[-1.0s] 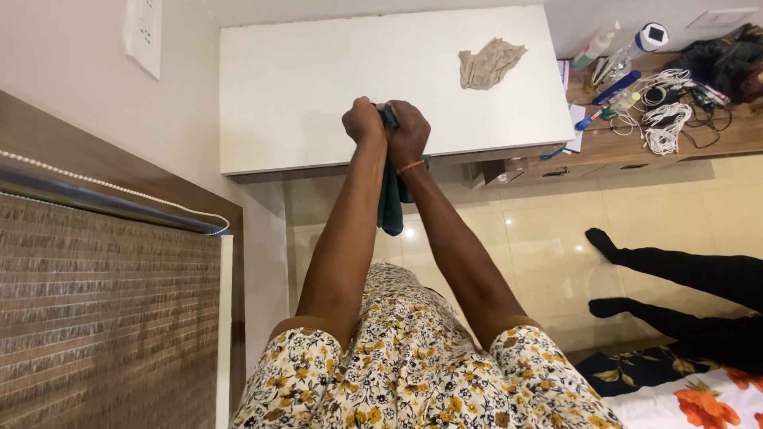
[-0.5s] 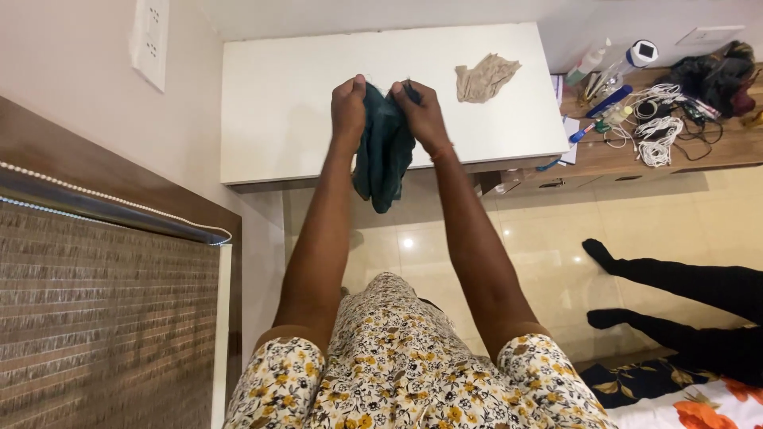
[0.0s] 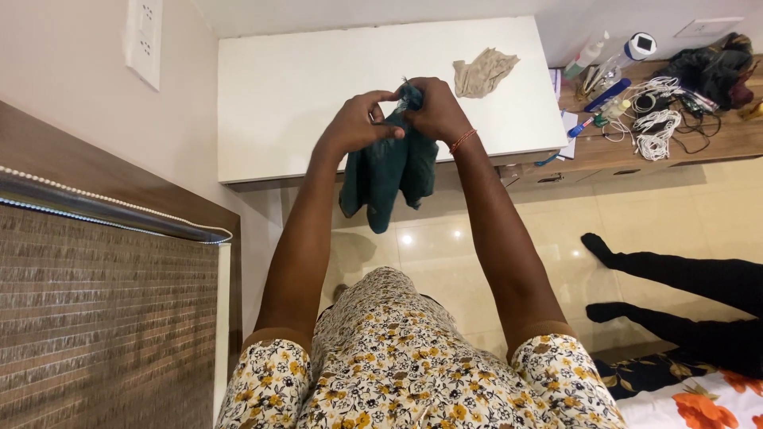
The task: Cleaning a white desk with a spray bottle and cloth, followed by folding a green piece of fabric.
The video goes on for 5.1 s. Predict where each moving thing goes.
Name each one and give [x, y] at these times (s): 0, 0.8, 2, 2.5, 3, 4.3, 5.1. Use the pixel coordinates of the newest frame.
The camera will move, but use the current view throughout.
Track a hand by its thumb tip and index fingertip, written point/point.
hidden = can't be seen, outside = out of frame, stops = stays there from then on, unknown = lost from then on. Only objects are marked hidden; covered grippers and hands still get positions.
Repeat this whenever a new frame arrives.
dark green fabric: [386, 161] [390, 149] [379, 109] [375, 130] [374, 133] [374, 137] [373, 125]
left hand: [404, 133]/[396, 98] [361, 77]/[375, 83] [330, 87]/[337, 82] [346, 40]/[342, 61] [352, 75]/[356, 80] [356, 86]/[360, 102] [352, 88]/[355, 84]
right hand: [401, 117]/[400, 98] [396, 75]/[388, 87] [416, 52]/[402, 61] [390, 83]/[398, 65] [408, 80]/[402, 80] [389, 90]/[383, 85] [401, 71]/[402, 71]

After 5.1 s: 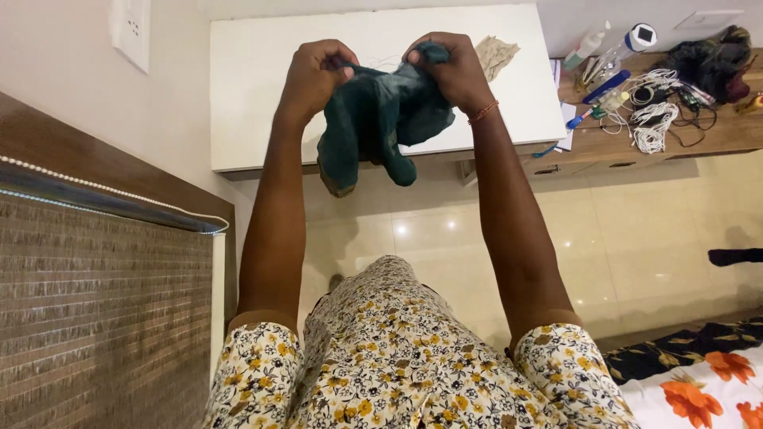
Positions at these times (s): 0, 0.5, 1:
dark green fabric: [376, 113] [367, 159] [359, 154]
left hand: [354, 74]/[357, 70] [346, 68]/[352, 80] [258, 15]/[254, 40]
right hand: [405, 58]/[406, 58] [368, 115]/[389, 136] [410, 160]/[426, 157]

